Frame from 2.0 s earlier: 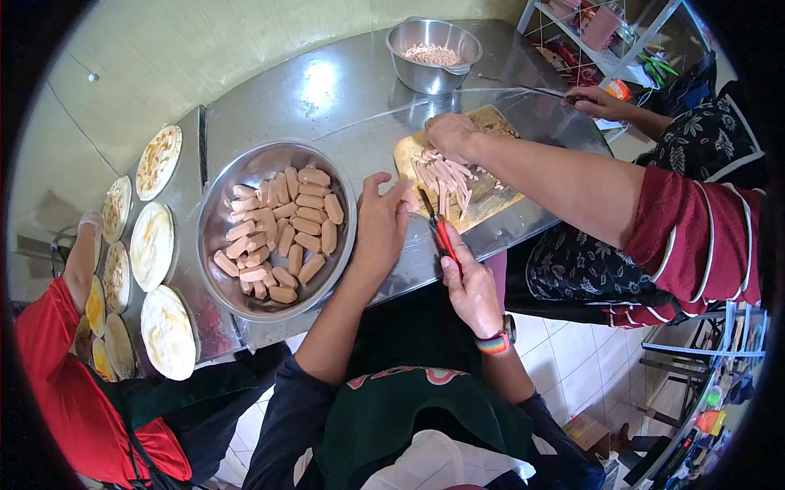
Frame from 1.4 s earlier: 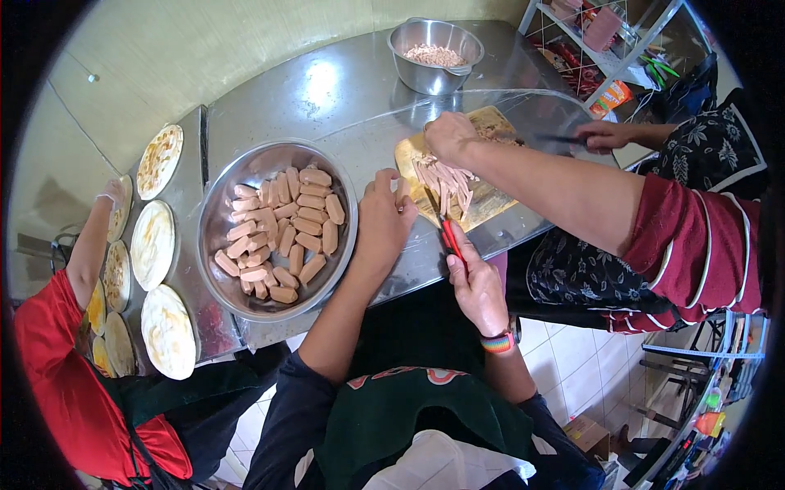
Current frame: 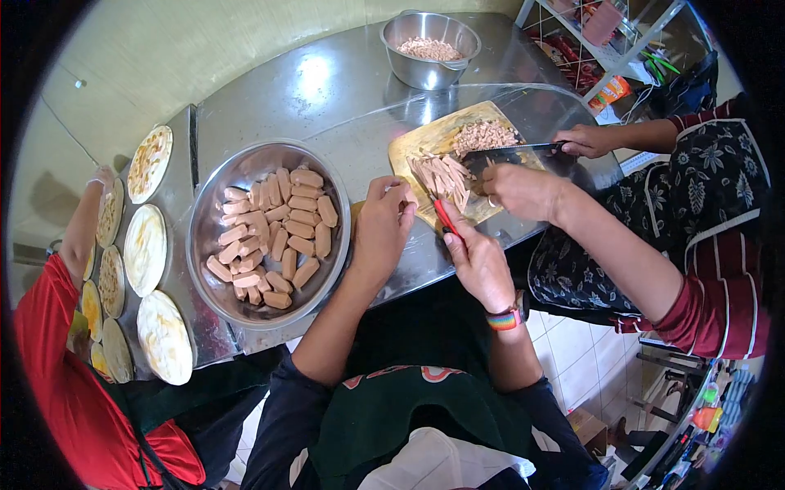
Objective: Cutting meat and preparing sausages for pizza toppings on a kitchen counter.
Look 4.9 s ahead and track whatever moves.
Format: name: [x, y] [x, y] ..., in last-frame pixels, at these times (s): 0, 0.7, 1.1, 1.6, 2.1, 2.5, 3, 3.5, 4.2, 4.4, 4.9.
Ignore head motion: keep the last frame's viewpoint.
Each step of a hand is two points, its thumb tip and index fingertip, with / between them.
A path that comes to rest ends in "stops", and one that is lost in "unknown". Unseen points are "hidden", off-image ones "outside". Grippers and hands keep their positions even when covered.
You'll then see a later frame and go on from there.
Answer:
red-handled knife: [437, 203] [431, 212] [424, 217] [418, 211] [426, 221] [425, 218] [421, 214] [417, 212] [426, 218] stops
right hand: [448, 236]/[448, 201] [446, 251]/[445, 214] [446, 266]/[435, 223] [427, 245]/[427, 205] [453, 273]/[438, 226] [449, 268]/[438, 221] [441, 259]/[432, 216] [429, 249]/[429, 208] [445, 260]/[438, 219] stops

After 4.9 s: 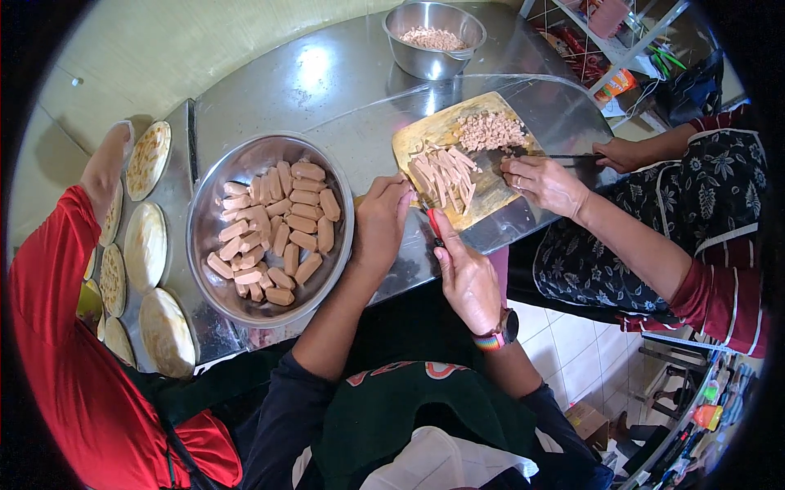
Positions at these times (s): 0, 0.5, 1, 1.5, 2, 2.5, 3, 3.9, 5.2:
red-handled knife: [429, 209] [428, 205] [423, 201] [424, 201] [450, 246] [474, 240] [474, 240] [474, 241] [458, 225]
flat sausage half: hidden hidden hidden hidden [410, 185] [410, 174] [355, 167] [415, 135] [409, 135]
left hand: [410, 194]/[407, 185] [409, 193]/[407, 184] [408, 192]/[408, 186] [409, 193]/[408, 183] [415, 191]/[407, 181] [407, 185]/[408, 169] [345, 180]/[348, 157] [407, 133]/[413, 129] [423, 203]/[404, 173]
right hand: [451, 260]/[439, 214] [447, 251]/[439, 205] [435, 239]/[436, 200] [436, 240]/[436, 201] [465, 278]/[466, 240] [483, 279]/[486, 242] unknown

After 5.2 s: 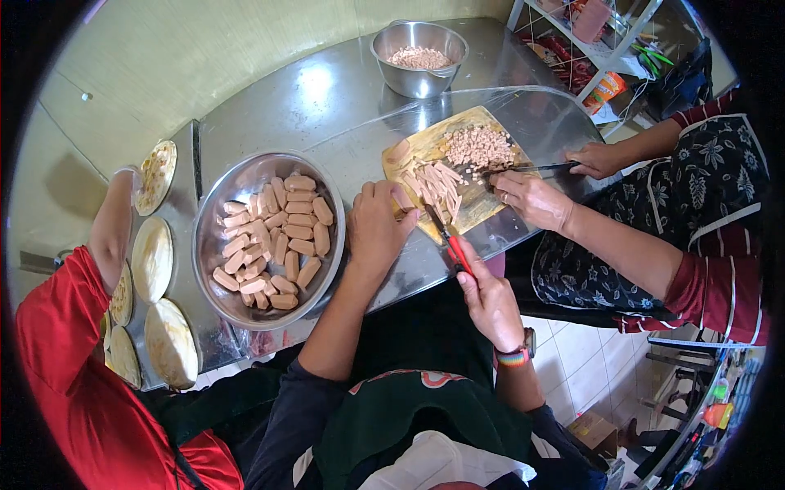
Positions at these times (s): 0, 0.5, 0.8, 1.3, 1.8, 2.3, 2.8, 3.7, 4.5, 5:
red-handled knife: [448, 236] [431, 218] [427, 216] [426, 221] stops
left hand: [414, 216]/[395, 188] [411, 219]/[394, 180] [406, 214]/[394, 181] [411, 219]/[397, 185] [409, 214]/[395, 185] [407, 213]/[403, 197] [406, 210]/[402, 211] stops
right hand: [462, 274]/[464, 238] [440, 255]/[442, 219] [440, 254]/[439, 215] [434, 258]/[438, 220] [433, 258]/[437, 221] [442, 264]/[437, 223] [444, 268]/[437, 223] [429, 256]/[429, 215] [436, 263]/[438, 223] [430, 262]/[433, 222]

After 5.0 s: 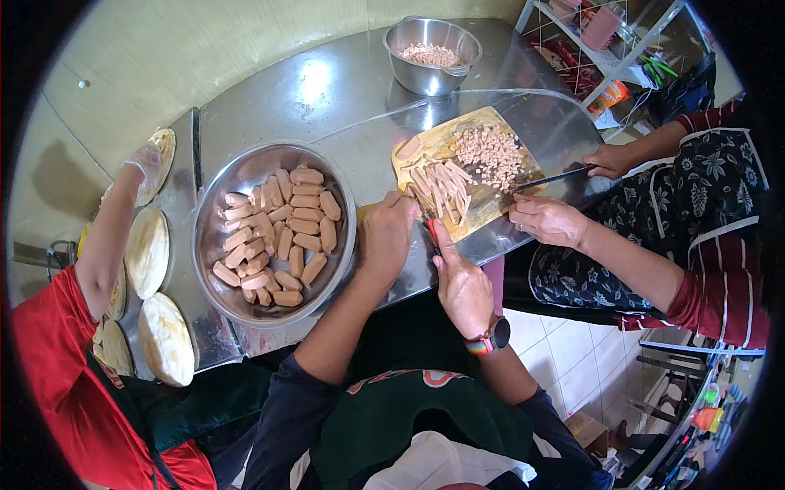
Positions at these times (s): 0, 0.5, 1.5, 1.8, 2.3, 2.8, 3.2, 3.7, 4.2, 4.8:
red-handled knife: [429, 220] [431, 224] [463, 218] [461, 224] [460, 228] [461, 229] [446, 226] [438, 204] [435, 206] [434, 212]
flat sausage half: [408, 148] [408, 148] [408, 148] [414, 141] [405, 142] [406, 143] [418, 173] [403, 185] [402, 189] [409, 190]
sausage half: [416, 203] [418, 204] [429, 181] hidden hidden hidden hidden hidden hidden hidden
left hand: [413, 208]/[411, 207] [409, 206]/[410, 204] [427, 188]/[424, 178] [416, 149]/[408, 131] [399, 145]/[392, 138] [405, 150]/[396, 139] [422, 179]/[409, 156] [405, 194]/[394, 170] [407, 213]/[393, 170] [411, 202]/[401, 169]
right hand: [438, 259]/[442, 219] [442, 264]/[443, 225] [469, 255]/[475, 218] [468, 263]/[474, 229] [467, 265]/[473, 231] [467, 266]/[473, 231] [458, 259]/[462, 223] [451, 239]/[449, 205] [447, 243]/[448, 205] [447, 249]/[447, 214]

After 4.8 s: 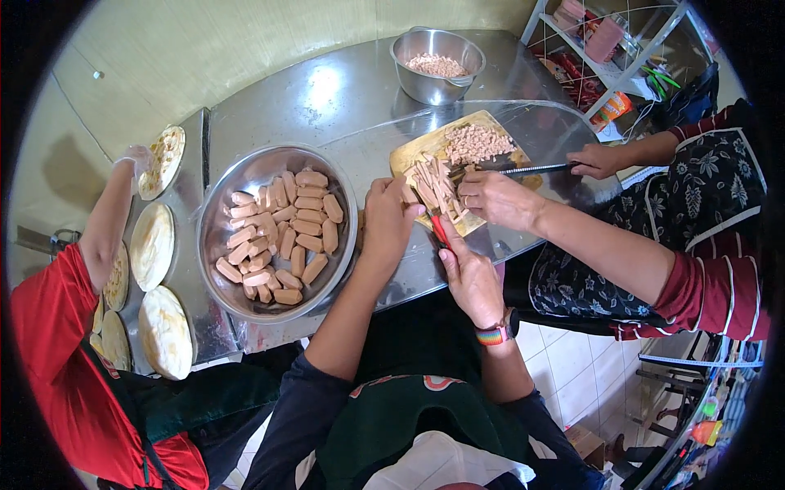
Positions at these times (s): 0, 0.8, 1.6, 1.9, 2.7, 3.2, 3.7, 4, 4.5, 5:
left hand: [412, 208]/[402, 175] [413, 216]/[407, 180] [410, 202]/[412, 189] [410, 202]/[409, 201] [412, 203]/[411, 198] [410, 203]/[410, 198] [408, 202]/[407, 198] [407, 200]/[407, 196] [410, 208]/[409, 198] [412, 212]/[407, 188]
right hand: [445, 253]/[446, 219] [445, 262]/[448, 225] [443, 263]/[444, 224] [439, 271]/[438, 227] [435, 265]/[437, 221] [426, 260]/[436, 216] [428, 260]/[432, 217] [441, 258]/[442, 217] [437, 254]/[444, 213] [449, 256]/[454, 213]

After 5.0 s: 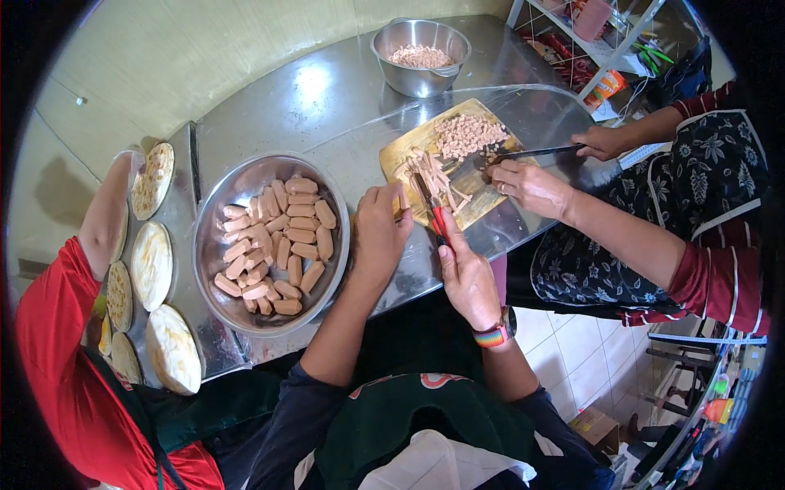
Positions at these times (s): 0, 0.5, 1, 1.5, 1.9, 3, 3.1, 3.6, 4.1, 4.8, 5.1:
red-handled knife: [435, 208] [438, 207] [439, 218] [466, 222] [425, 219] [442, 221] [437, 224] [438, 220] [419, 215] [431, 210] [431, 219]
short whole sausage: hidden hidden hidden hidden hidden hidden hidden [406, 225] [402, 208] stops
left hand: [407, 211]/[400, 186] [406, 190]/[402, 174] [425, 187]/[418, 179] [432, 227]/[429, 212] [263, 240]/[268, 224] [285, 206]/[289, 184] [268, 203]/[271, 185] [403, 238]/[408, 219] [394, 218]/[396, 199] [398, 211]/[397, 190] [397, 213]/[399, 196]
right hand: [447, 254]/[450, 209] [453, 252]/[452, 210] [463, 259]/[449, 224] [469, 262]/[478, 226] [438, 262]/[442, 224] [452, 266]/[455, 232] [448, 267]/[451, 233] [455, 260]/[457, 227] [437, 248]/[431, 213] [449, 246]/[444, 214] [454, 260]/[445, 225]

